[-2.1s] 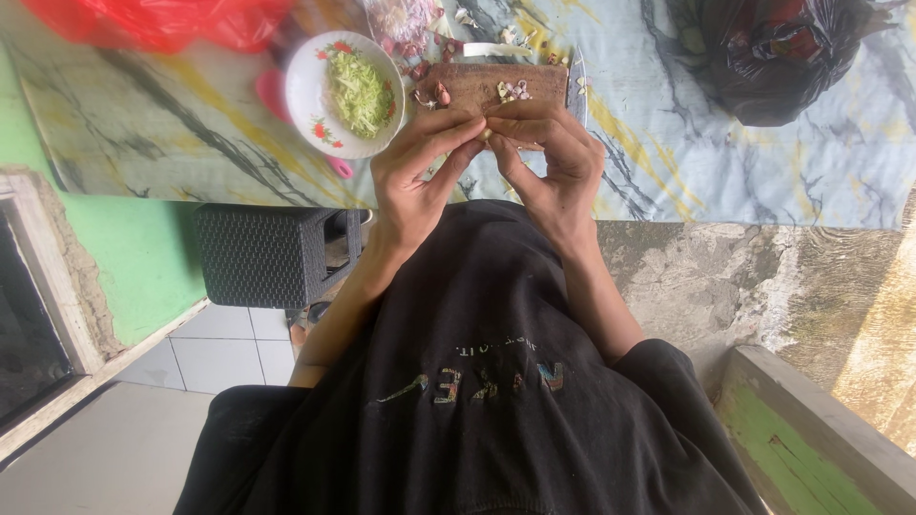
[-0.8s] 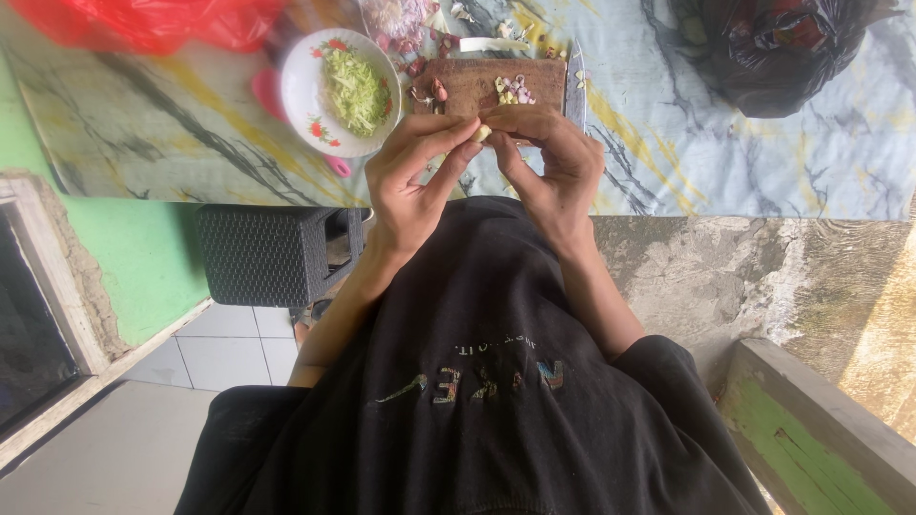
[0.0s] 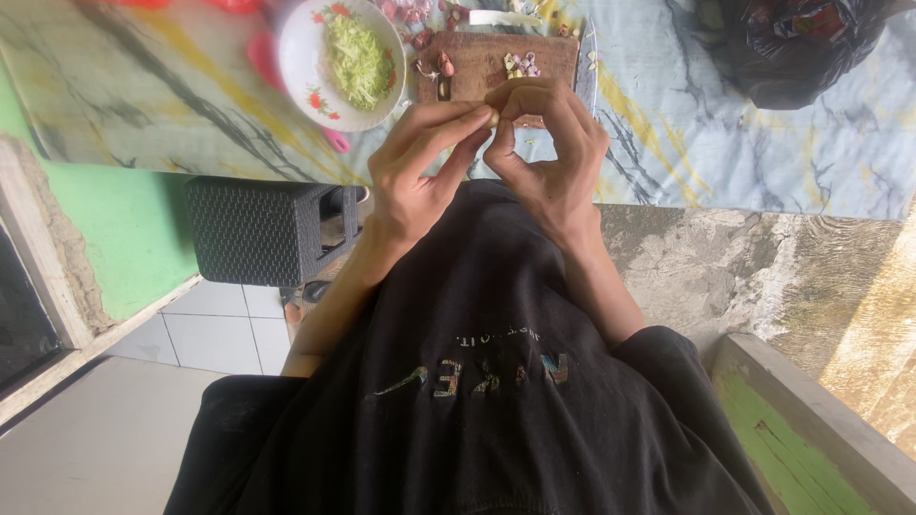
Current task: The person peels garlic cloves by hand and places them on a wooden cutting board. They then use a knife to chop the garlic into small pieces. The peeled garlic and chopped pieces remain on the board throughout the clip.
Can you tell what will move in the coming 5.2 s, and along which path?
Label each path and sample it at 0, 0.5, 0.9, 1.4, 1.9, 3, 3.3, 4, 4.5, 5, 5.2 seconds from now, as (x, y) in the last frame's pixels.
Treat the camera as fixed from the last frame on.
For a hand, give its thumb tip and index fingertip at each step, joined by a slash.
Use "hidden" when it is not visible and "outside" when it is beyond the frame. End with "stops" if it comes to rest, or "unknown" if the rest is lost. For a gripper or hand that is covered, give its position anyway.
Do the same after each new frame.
pale garlic clove: (492, 117) (475, 113) (480, 115) (480, 120) (494, 129) (480, 110) (484, 124) (495, 141) (503, 147) (488, 134) (481, 130)
left hand: (480, 133)/(482, 110) (465, 130)/(464, 98) (469, 128)/(468, 105) (466, 128)/(475, 101) (478, 137)/(490, 113) (478, 132)/(475, 99) (487, 143)/(482, 109) (496, 156)/(493, 134) (499, 161)/(493, 141) (488, 147)/(484, 124) (481, 139)/(475, 120)
right hand: (500, 122)/(511, 109) (494, 124)/(500, 100) (492, 121)/(498, 110) (494, 125)/(495, 108) (509, 126)/(506, 115) (490, 120)/(494, 99) (499, 133)/(496, 112) (503, 144)/(513, 132) (512, 137)/(519, 129) (498, 135)/(503, 118) (495, 137)/(496, 117)

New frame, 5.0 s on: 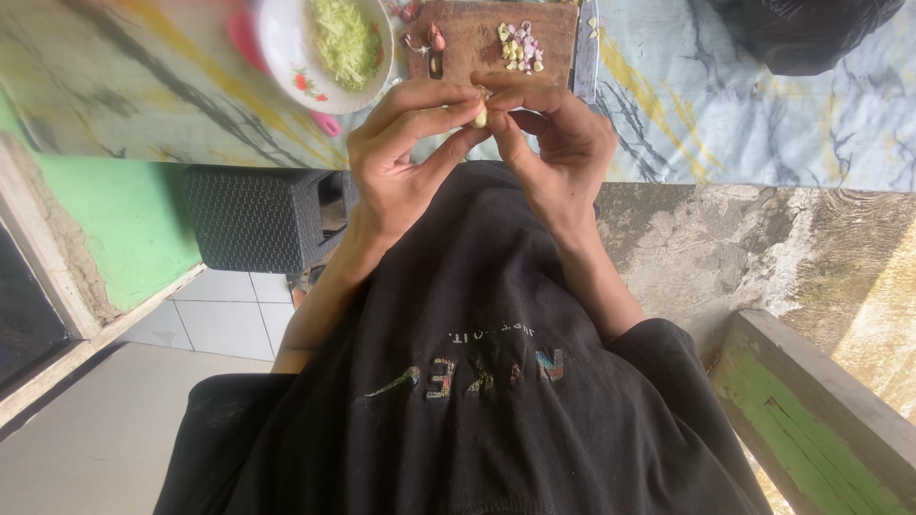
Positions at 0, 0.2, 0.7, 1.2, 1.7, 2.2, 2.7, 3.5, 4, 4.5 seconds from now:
pale garlic clove: (479, 117) (472, 113) (476, 126) (476, 105) (482, 110) (482, 105) (486, 111) (483, 111) (469, 99) (473, 97)
left hand: (480, 131)/(475, 107) (473, 123)/(465, 103) (477, 138)/(472, 109) (469, 124)/(465, 93) (478, 124)/(475, 105) (474, 126)/(473, 101) (477, 128)/(480, 105) (468, 121)/(477, 95) (454, 110)/(457, 78) (460, 113)/(460, 81)
right hand: (491, 118)/(495, 99) (487, 121)/(488, 99) (494, 120)/(499, 108) (489, 112)/(494, 93) (495, 113)/(499, 102) (494, 114)/(498, 95) (499, 117)/(505, 109) (511, 105)/(513, 96) (481, 124)/(496, 88) (499, 102)/(497, 85)

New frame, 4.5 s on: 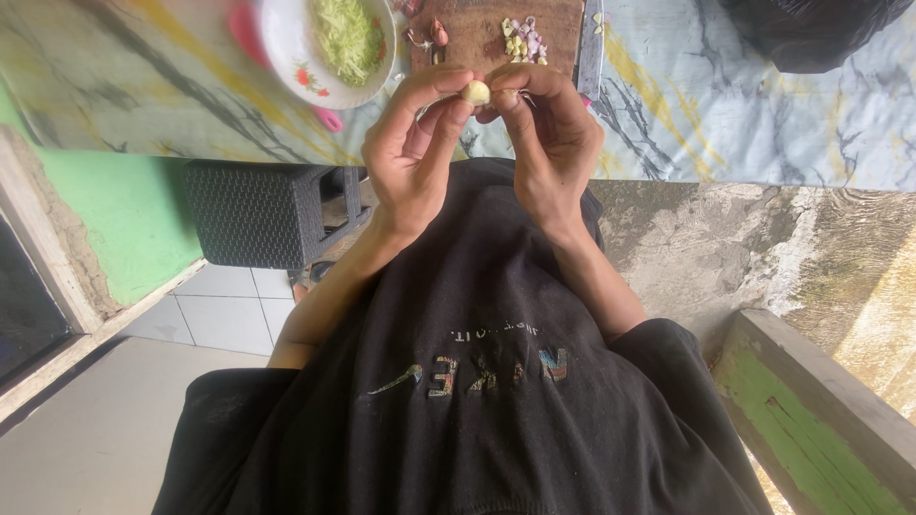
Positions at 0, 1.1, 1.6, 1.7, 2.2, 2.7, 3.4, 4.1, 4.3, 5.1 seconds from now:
pale garlic clove: (477, 93) (466, 84) (445, 78) (455, 84) (466, 88) (456, 94) (447, 95) (482, 93) (480, 91) (492, 104)
left hand: (463, 109)/(464, 77) (465, 106)/(461, 60) (442, 96)/(431, 58) (447, 99)/(437, 67) (458, 100)/(453, 85) (439, 101)/(466, 119) (429, 95)/(455, 117) (471, 105)/(468, 79) (464, 102)/(463, 77) (478, 116)/(485, 98)
right hand: (503, 98)/(500, 81) (521, 65)/(510, 52) (452, 115)/(457, 104) (451, 102)/(453, 86) (477, 95)/(483, 100) (497, 94)/(490, 114) (456, 108)/(450, 90) (496, 90)/(495, 75) (490, 100)/(493, 78) (500, 102)/(503, 95)

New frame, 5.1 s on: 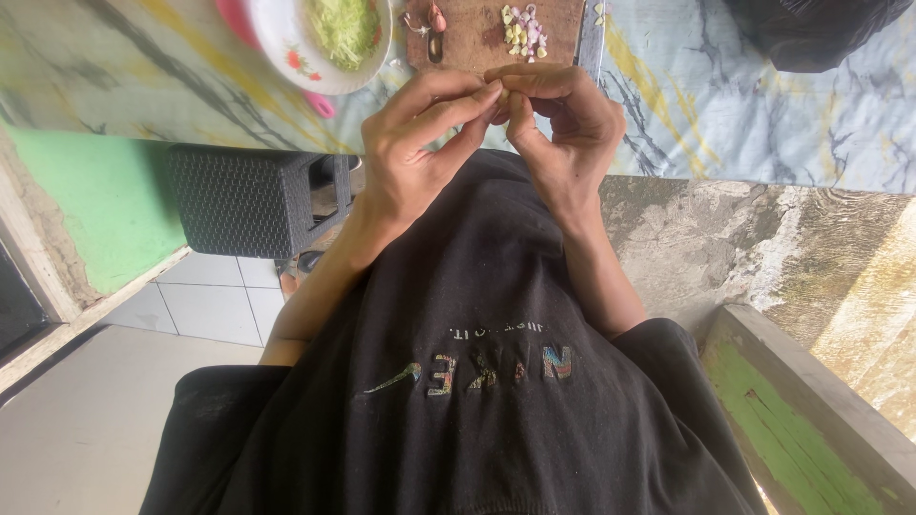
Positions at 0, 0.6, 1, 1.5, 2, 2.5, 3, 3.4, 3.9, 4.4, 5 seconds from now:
pale garlic clove: (502, 94) (504, 99) (498, 90) (480, 82) (451, 68) (406, 41) (450, 62) (478, 77) (484, 88) (475, 80) (474, 78)
left hand: (487, 107)/(496, 87) (492, 110)/(496, 90) (485, 109)/(484, 71) (481, 99)/(474, 67) (441, 80)/(436, 42) (394, 53)/(391, 11) (447, 76)/(442, 37) (474, 90)/(474, 59) (476, 105)/(476, 74) (473, 90)/(470, 70) (468, 95)/(463, 68)
right hand: (510, 92)/(514, 86) (514, 95)/(517, 85) (501, 94)/(507, 76) (492, 90)/(495, 75) (498, 88)/(502, 84) (472, 75)/(474, 58) (480, 64)/(476, 48) (485, 79)/(487, 67) (494, 85)/(494, 76) (480, 80)/(486, 68) (484, 86)/(490, 67)

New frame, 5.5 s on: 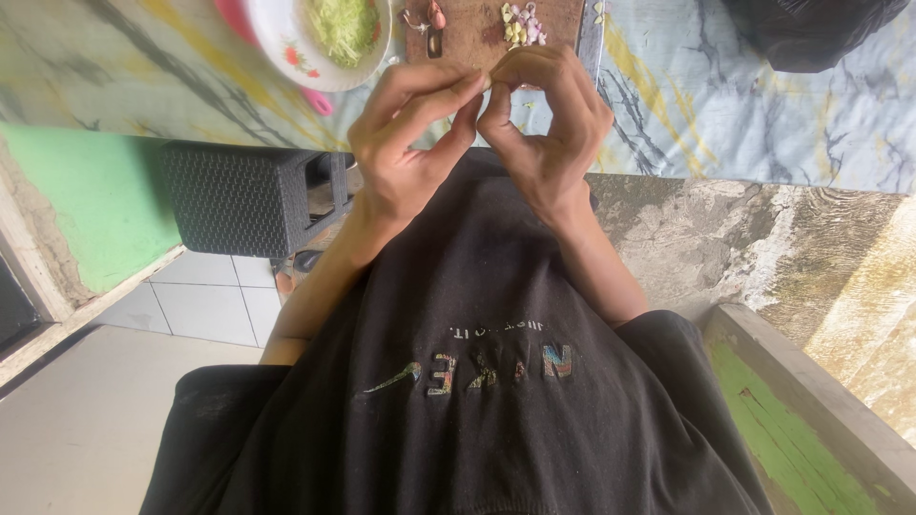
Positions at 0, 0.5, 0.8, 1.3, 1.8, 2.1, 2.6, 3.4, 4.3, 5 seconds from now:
pale garlic clove: (484, 82) (468, 67) (461, 77) (395, 31) (437, 58) (442, 68) (455, 93) (452, 60) (446, 66) (457, 76)
left hand: (476, 102)/(475, 79) (460, 91)/(456, 62) (454, 91)/(451, 60) (387, 51)/(377, 1) (426, 72)/(419, 41) (433, 81)/(422, 53) (445, 98)/(448, 61) (445, 81)/(438, 55) (444, 88)/(435, 54) (452, 95)/(441, 74)
right hand: (501, 83)/(508, 74) (483, 84)/(492, 68) (482, 89)/(488, 79) (480, 82)/(493, 64) (453, 80)/(462, 55) (472, 72)/(473, 61) (509, 38)/(504, 29) (481, 54)/(471, 44) (471, 75)/(472, 56) (474, 79)/(478, 68)

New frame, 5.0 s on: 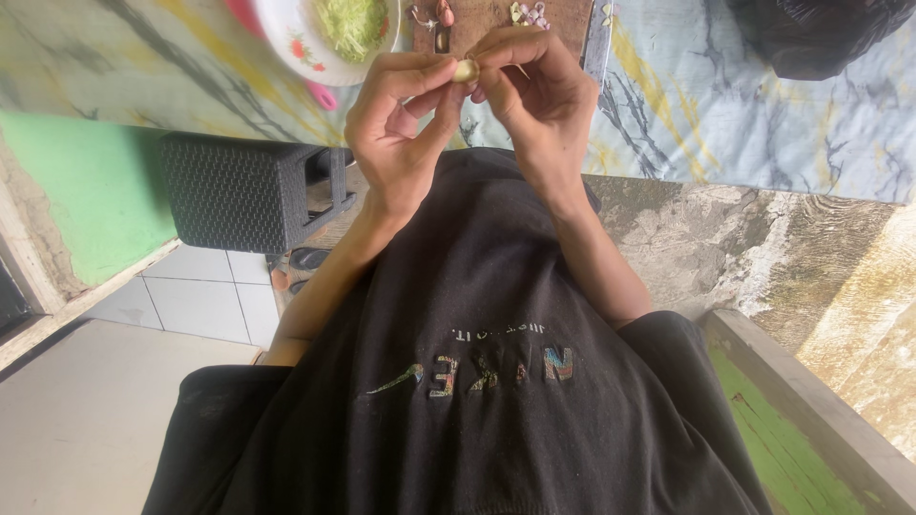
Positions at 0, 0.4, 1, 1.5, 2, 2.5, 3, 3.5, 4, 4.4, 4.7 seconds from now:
pale garlic clove: (465, 70) (467, 75) (453, 66) (416, 41) (442, 59) (464, 64) (469, 72) (478, 81) (469, 74) (477, 82) (477, 78)
left hand: (459, 89)/(450, 67) (463, 93)/(454, 74) (448, 87)/(438, 64) (408, 58)/(397, 30) (429, 64)/(429, 33) (458, 85)/(447, 44) (464, 95)/(454, 62) (471, 99)/(464, 66) (464, 96)/(454, 65) (472, 102)/(464, 58) (469, 98)/(470, 65)
right hand: (483, 74)/(487, 63) (483, 82)/(490, 73) (470, 82)/(477, 61) (472, 78)/(472, 64) (464, 109)/(479, 104) (480, 82)/(482, 55) (485, 88)/(489, 82) (500, 84)/(500, 81) (488, 76)/(495, 66) (498, 81)/(501, 70) (491, 82)/(493, 68)

